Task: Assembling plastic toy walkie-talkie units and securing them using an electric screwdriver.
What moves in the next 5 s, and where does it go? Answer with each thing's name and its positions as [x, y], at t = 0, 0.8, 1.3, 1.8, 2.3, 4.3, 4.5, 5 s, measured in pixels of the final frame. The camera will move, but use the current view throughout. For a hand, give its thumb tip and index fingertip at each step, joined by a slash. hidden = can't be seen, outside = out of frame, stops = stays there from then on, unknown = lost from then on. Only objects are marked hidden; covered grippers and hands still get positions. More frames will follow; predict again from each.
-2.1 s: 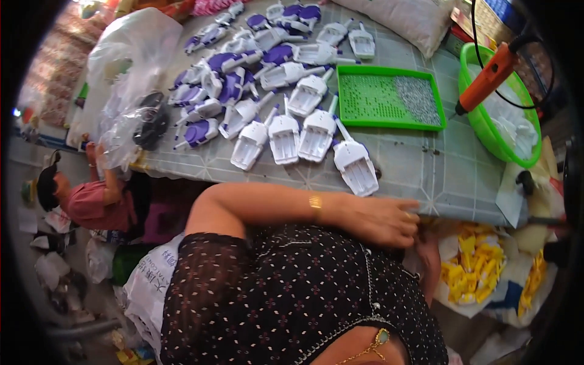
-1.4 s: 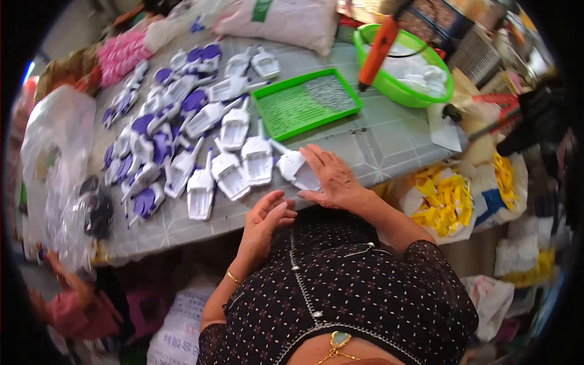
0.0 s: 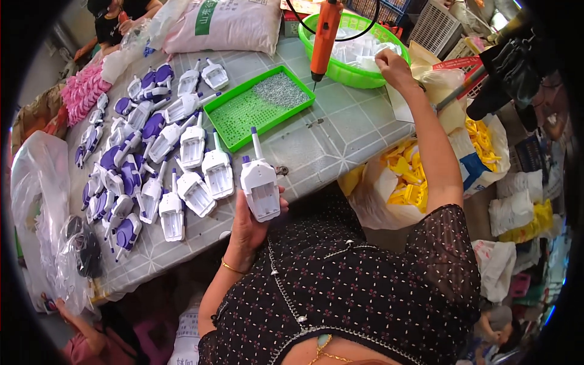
white and purple toy walkie-talkie: [260, 188] [247, 189] [244, 197] [249, 198] [251, 195] [313, 141] stops
white and purple toy walkie-talkie: [218, 173] [218, 173] [218, 173] [218, 173] [218, 173] [227, 172] [231, 179] [235, 198]
white plastic battery cover: hidden [253, 197] [256, 214] [256, 215] [260, 210] hidden hidden hidden
left hand: [240, 187]/[270, 177] [225, 194]/[252, 175] [223, 206]/[248, 183] [222, 208]/[254, 185] [236, 205]/[255, 186] [241, 198]/[233, 193] [247, 209]/[234, 195] [209, 191]/[233, 174]
right hand: [378, 61]/[379, 58] [265, 201]/[256, 176] [272, 232]/[254, 204] [276, 232]/[256, 206] [279, 227]/[259, 201] [285, 172]/[279, 155] [247, 183]/[239, 160] [357, 76]/[359, 69]

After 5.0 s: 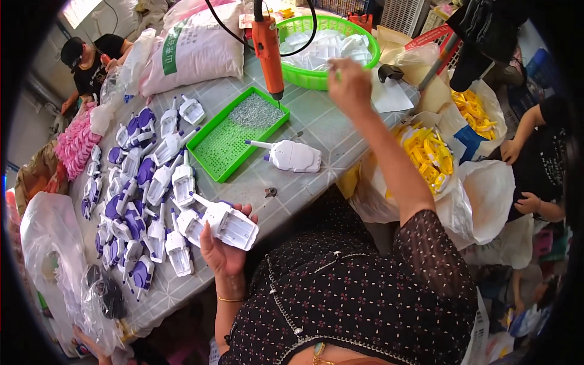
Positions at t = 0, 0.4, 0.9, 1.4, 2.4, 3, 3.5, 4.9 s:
white and purple toy walkie-talkie: [230, 225] [226, 221] [221, 213] [227, 214] [238, 214] [187, 253] [179, 260] [236, 219]
white plastic battery cover: hidden hidden [339, 44] [343, 44] [253, 218] [211, 257] [208, 262] hidden
left hand: [204, 223]/[224, 203] [198, 222]/[220, 202] [196, 205]/[221, 192] [201, 209]/[223, 194] [211, 207]/[233, 186] [177, 247]/[192, 223] [174, 253]/[195, 228] [247, 215]/[235, 201]
right hand: [325, 79]/[327, 71] [326, 52]/[330, 52] [347, 48]/[353, 47] [351, 48]/[354, 47] [250, 204]/[239, 192] [236, 267]/[206, 250] [233, 267]/[208, 261] [306, 161]/[296, 139]

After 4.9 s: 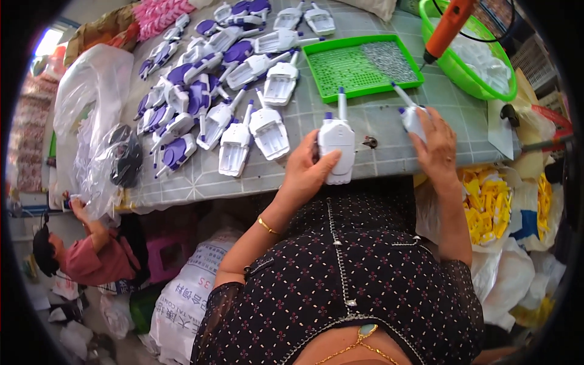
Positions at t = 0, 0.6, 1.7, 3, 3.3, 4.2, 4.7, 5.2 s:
white and purple toy walkie-talkie: [415, 121] [441, 125] stops
white and purple toy walkie-talkie: [336, 149] [339, 136] stops
white and purple toy walkie-talkie: [280, 83] [284, 77] [298, 138] [292, 150] [297, 158] [330, 148] [411, 126] [414, 133]
white and purple toy walkie-talkie: [269, 132] [269, 132] [269, 132] [269, 132] [269, 132] [269, 132] [270, 129] [287, 133]
white plastic battery cover: hidden hidden [477, 65] [299, 171] [303, 181] hidden hidden hidden
left hand: [338, 151]/[329, 130] [283, 145]/[290, 140] [269, 125]/[307, 119] [265, 150]/[291, 131] [267, 159]/[296, 139] [320, 160]/[321, 135] [284, 159]/[277, 149] [275, 176]/[251, 143]
right hand: [414, 136]/[418, 110] [290, 103]/[284, 97] [482, 75]/[478, 59] [323, 189]/[304, 165] [326, 195]/[313, 183] [340, 188]/[341, 152] [401, 140]/[403, 120] [306, 140]/[300, 103]

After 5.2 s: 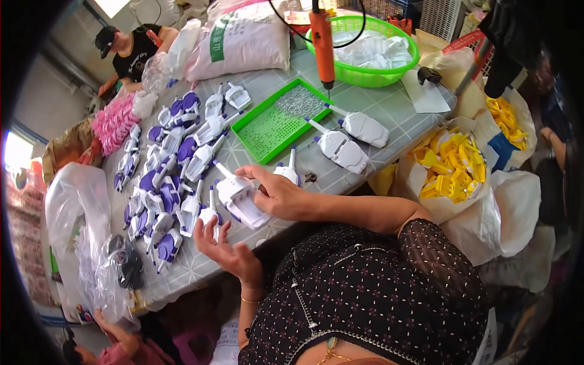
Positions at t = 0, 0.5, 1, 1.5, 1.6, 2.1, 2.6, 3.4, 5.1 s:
white and purple toy walkie-talkie: [242, 201] [242, 220] [245, 230] [276, 207] [271, 210] [257, 219] [257, 225] [254, 225] [244, 178]
white plastic battery cover: hidden hidden hidden [266, 205] [259, 210] [261, 238] [263, 242] [260, 240] hidden
left hand: [238, 235]/[213, 218] [209, 220]/[230, 195] [211, 233]/[229, 204] [237, 208]/[262, 186] [234, 213]/[257, 191] [227, 229]/[238, 206] [231, 231]/[236, 209] [229, 233]/[241, 212] [222, 232]/[195, 232]
right hand: [254, 200]/[238, 174] [363, 44]/[357, 40] [372, 29]/[371, 23] [284, 191]/[267, 189] [286, 204]/[258, 202] [289, 243]/[256, 225] [291, 246]/[259, 235] [285, 247]/[256, 232] [233, 218]/[214, 197]

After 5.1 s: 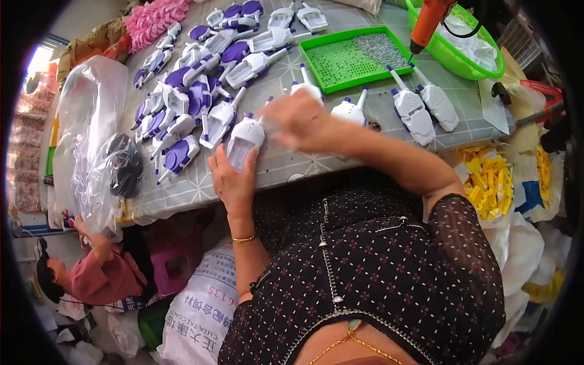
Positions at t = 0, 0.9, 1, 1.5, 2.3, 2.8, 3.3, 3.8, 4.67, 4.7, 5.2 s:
white and purple toy walkie-talkie: [245, 142] [251, 137] [249, 138] [250, 139] [300, 123] [282, 136] [277, 143] [270, 147] [268, 126] [266, 127] [271, 123]
white plastic battery cover: hidden hidden hidden [455, 38] [309, 136] [300, 123] [292, 156] hidden hidden hidden hidden
left hand: [253, 153]/[220, 145] [259, 148]/[234, 136] [253, 144]/[234, 131] [219, 147]/[243, 121] [272, 124]/[288, 103] [253, 133]/[275, 107] [249, 144]/[267, 110] [241, 139]/[264, 115] [222, 139]/[213, 140] [222, 139]/[214, 140] [224, 147]/[218, 147]
right hand: [274, 140]/[259, 110] [447, 34]/[449, 31] [434, 29]/[438, 27] [462, 28]/[461, 27] [311, 126]/[310, 112] [321, 148]/[296, 113] [319, 173]/[292, 150] [305, 175]/[279, 148] [282, 144]/[262, 117] [274, 143]/[257, 116] [220, 124]/[211, 103]

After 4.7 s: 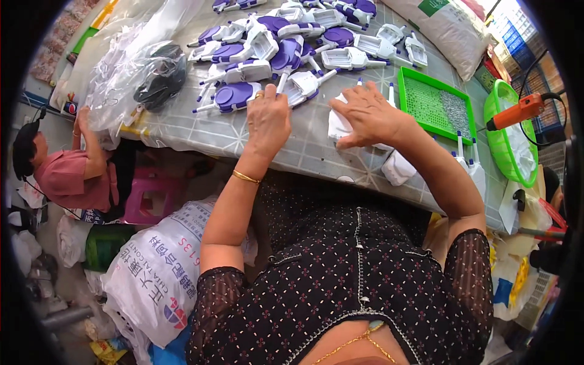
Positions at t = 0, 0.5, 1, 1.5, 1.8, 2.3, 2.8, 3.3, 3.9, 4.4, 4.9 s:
white and purple toy walkie-talkie: [299, 87] [305, 93] [309, 121] [341, 127] [333, 122] [375, 144] [359, 137] [355, 135] [396, 115] [400, 109] [400, 109]
white and purple toy walkie-talkie: [287, 53] [287, 53] [287, 53] [287, 53] [287, 53] [287, 53] [287, 53] [287, 53] [287, 53] [293, 73] [307, 100]
white plastic battery cover: hidden hidden hidden hidden [525, 147] [388, 155] [363, 159] hidden hidden hidden hidden
left hand: [291, 105]/[283, 101] [295, 114]/[288, 110] [288, 95]/[333, 100] [322, 101]/[361, 110] [312, 100]/[350, 99] [353, 120]/[383, 119] [331, 120]/[359, 111] [335, 124]/[351, 108] [323, 119]/[301, 101] [288, 103]/[281, 91] [264, 106]/[305, 88]
right hand: [340, 137]/[337, 104] [302, 90]/[302, 67] [478, 133]/[483, 124] [513, 132]/[514, 134] [531, 156]/[529, 151] [387, 148]/[393, 119] [367, 189]/[370, 151] [362, 182]/[367, 140] [398, 133]/[406, 106] [339, 89]/[318, 60] [310, 133]/[328, 80]

